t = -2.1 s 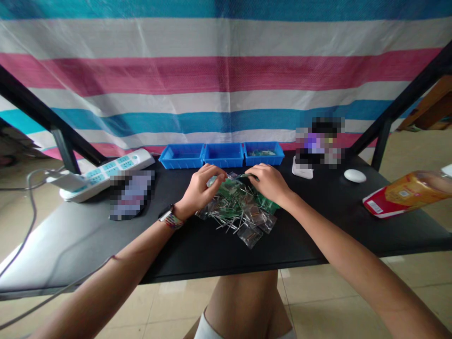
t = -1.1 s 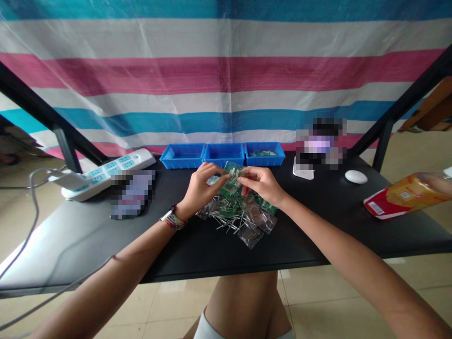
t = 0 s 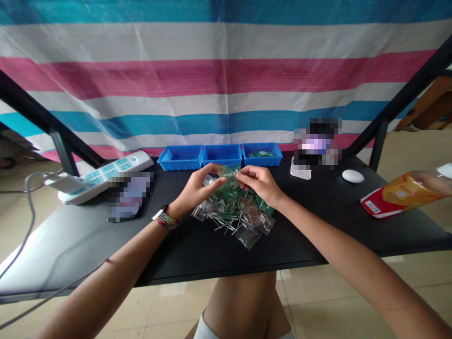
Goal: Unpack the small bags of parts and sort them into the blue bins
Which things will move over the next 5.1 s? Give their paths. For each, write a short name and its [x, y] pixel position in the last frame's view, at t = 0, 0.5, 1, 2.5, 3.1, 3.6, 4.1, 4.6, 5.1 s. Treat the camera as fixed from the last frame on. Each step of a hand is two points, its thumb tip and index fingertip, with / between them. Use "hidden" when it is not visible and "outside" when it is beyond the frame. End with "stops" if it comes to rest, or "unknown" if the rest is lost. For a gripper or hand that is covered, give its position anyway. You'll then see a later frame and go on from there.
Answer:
small clear bag of green parts: [229, 174] [230, 175] [236, 165] [264, 153] stops
small clear bag of brownish parts: hidden hidden hidden [230, 176] [180, 162] [192, 157] stops
left hand: [226, 178]/[226, 174] [226, 177]/[225, 177] [221, 170]/[223, 161] [228, 181]/[230, 177] [180, 152]/[185, 156] [227, 186]/[231, 179] [228, 185]/[233, 183] [201, 169]/[202, 155] [206, 172]/[208, 154]
right hand: [234, 175]/[237, 179] [240, 169]/[238, 178] [242, 168]/[244, 170] [239, 173]/[240, 171] [241, 175]/[238, 170] [237, 184]/[226, 179] [239, 185]/[235, 186] [241, 178]/[236, 183] [239, 177]/[236, 180]

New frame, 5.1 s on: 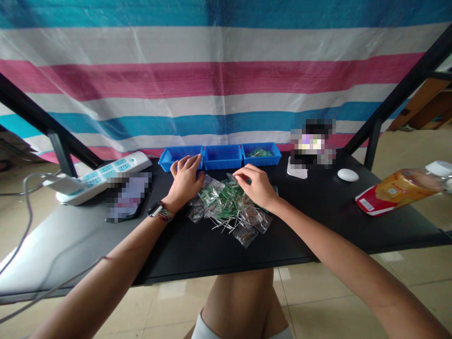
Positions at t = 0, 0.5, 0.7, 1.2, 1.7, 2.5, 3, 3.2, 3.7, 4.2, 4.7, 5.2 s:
small clear bag of brownish parts: [231, 177] [229, 177] [226, 173] [227, 175] [186, 157] [188, 157] [188, 157] [188, 157] [188, 157] [188, 157] [188, 157] hidden
small clear bag of brownish parts: hidden hidden hidden hidden hidden hidden hidden [229, 185] [229, 175] [227, 176] [230, 172] [192, 156]
left hand: [203, 172]/[205, 154] [222, 182]/[228, 179] [219, 176]/[220, 177] [221, 178]/[228, 172] [187, 152]/[185, 152] [203, 169]/[206, 163] [206, 171]/[210, 167] [207, 173]/[212, 168] [224, 182]/[229, 171] [225, 179]/[226, 178] [224, 181]/[230, 173] [194, 156]/[192, 154]
right hand: [236, 176]/[233, 180] [235, 173]/[234, 167] [231, 174]/[229, 175] [232, 176]/[231, 180] [227, 194]/[213, 191] [226, 194]/[223, 193] [226, 195]/[224, 192] [227, 188]/[226, 191] [233, 171]/[229, 177] [233, 176]/[227, 175] [230, 180]/[229, 164] [224, 197]/[213, 194]

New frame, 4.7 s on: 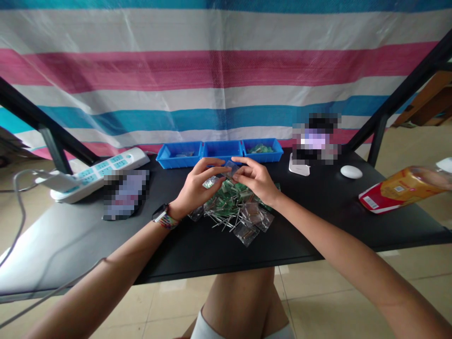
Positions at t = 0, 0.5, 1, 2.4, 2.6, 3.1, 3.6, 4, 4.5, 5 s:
small clear bag of brownish parts: [230, 169] [190, 152] [183, 154] stops
small clear bag of green parts: hidden hidden [222, 196] [251, 144] [259, 149] [259, 149] [259, 149] [259, 149] [259, 149] hidden
small clear bag of green parts: hidden hidden hidden hidden hidden [239, 179] [239, 163] [226, 173] [225, 169] [259, 149]
left hand: [225, 178]/[231, 170] [193, 152]/[190, 150] [185, 156]/[185, 150] [220, 171]/[219, 182] [221, 172]/[220, 182] [223, 185]/[229, 183] [222, 182]/[229, 175] [223, 180]/[230, 171] [227, 178]/[223, 177] [221, 173]/[223, 170]
right hand: [231, 177]/[229, 161] [224, 195]/[213, 192] [221, 196]/[216, 198] [248, 152]/[248, 154] [249, 157]/[249, 155] [247, 183]/[234, 177] [243, 166]/[237, 166] [231, 171]/[227, 160] [230, 175]/[233, 175] [246, 163]/[244, 168]

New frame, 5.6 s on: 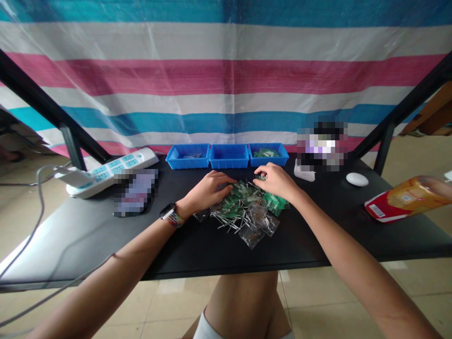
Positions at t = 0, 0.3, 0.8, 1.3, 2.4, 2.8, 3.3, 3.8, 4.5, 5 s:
small clear bag of green parts: [261, 177] [262, 176] [240, 182] [236, 180] [265, 153] stops
thin metal pin: hidden hidden hidden hidden hidden [255, 173] [237, 177] [235, 178] hidden hidden
left hand: [233, 187]/[239, 184] [233, 187]/[239, 184] [235, 185]/[242, 178] [232, 176]/[229, 179] [230, 185]/[237, 185] [232, 185]/[237, 183] [233, 180]/[231, 182] [229, 175]/[226, 187] stops
right hand: [255, 181]/[254, 176] [261, 180]/[255, 175] [241, 175]/[241, 167] [237, 180]/[242, 181] [252, 185]/[249, 187] [251, 179]/[255, 177] [240, 177]/[245, 177] [238, 180]/[245, 178] [254, 183]/[246, 184] [255, 179]/[248, 177]

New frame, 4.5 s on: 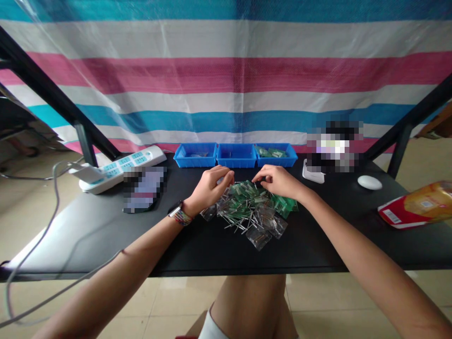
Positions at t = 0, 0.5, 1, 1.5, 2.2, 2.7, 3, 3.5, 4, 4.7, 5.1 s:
thin metal pin: [254, 182] [257, 173] [244, 180] [244, 178] [244, 180] [240, 157] [240, 157] [240, 157] [240, 157] hidden hidden
small clear bag of green parts: hidden hidden hidden hidden hidden hidden [241, 191] [242, 189] [243, 191] [246, 180] [241, 173]
left hand: [235, 173]/[231, 187] [236, 174]/[232, 187] [240, 180]/[239, 179] [236, 178]/[233, 185] [238, 177]/[234, 186] [233, 173]/[233, 182] [234, 183]/[239, 183] [233, 186]/[239, 186] [233, 188]/[240, 187] [237, 184]/[249, 168] [240, 177]/[239, 178]
right hand: [261, 183]/[253, 184] [262, 179]/[255, 177] [247, 181]/[251, 180] [247, 180]/[252, 179] [246, 183]/[254, 181] [255, 159]/[252, 160] [248, 195]/[245, 188] [244, 192]/[246, 190] [246, 193]/[241, 188] [246, 177]/[253, 171] [247, 173]/[244, 174]

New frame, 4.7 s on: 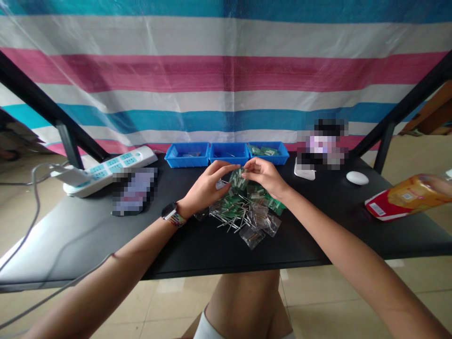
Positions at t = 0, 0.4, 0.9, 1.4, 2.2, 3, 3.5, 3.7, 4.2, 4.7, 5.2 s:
small clear bag of green parts: [238, 179] [233, 172] [234, 176] [233, 173] [269, 152] stops
small bag of bright green parts: [276, 203] [276, 203] [276, 203] [276, 203] [276, 203] [276, 203] [276, 201] [274, 197] [267, 196] [259, 191] [249, 187]
left hand: [229, 183]/[241, 167] [232, 176]/[231, 177] [223, 176]/[237, 166] [231, 175]/[227, 179] [227, 173]/[228, 177] [231, 188]/[237, 186] [230, 187]/[236, 187] [230, 187]/[236, 187] [230, 187]/[236, 187] [224, 185]/[235, 179] [233, 180]/[235, 179]
right hand: [238, 175]/[246, 170] [238, 172]/[237, 173] [237, 176]/[239, 175] [239, 172]/[241, 173] [249, 165]/[249, 150] [265, 181]/[270, 182] [272, 201]/[273, 197] [272, 199]/[271, 190] [263, 202]/[261, 191] [254, 193]/[256, 182] [243, 171]/[239, 173]

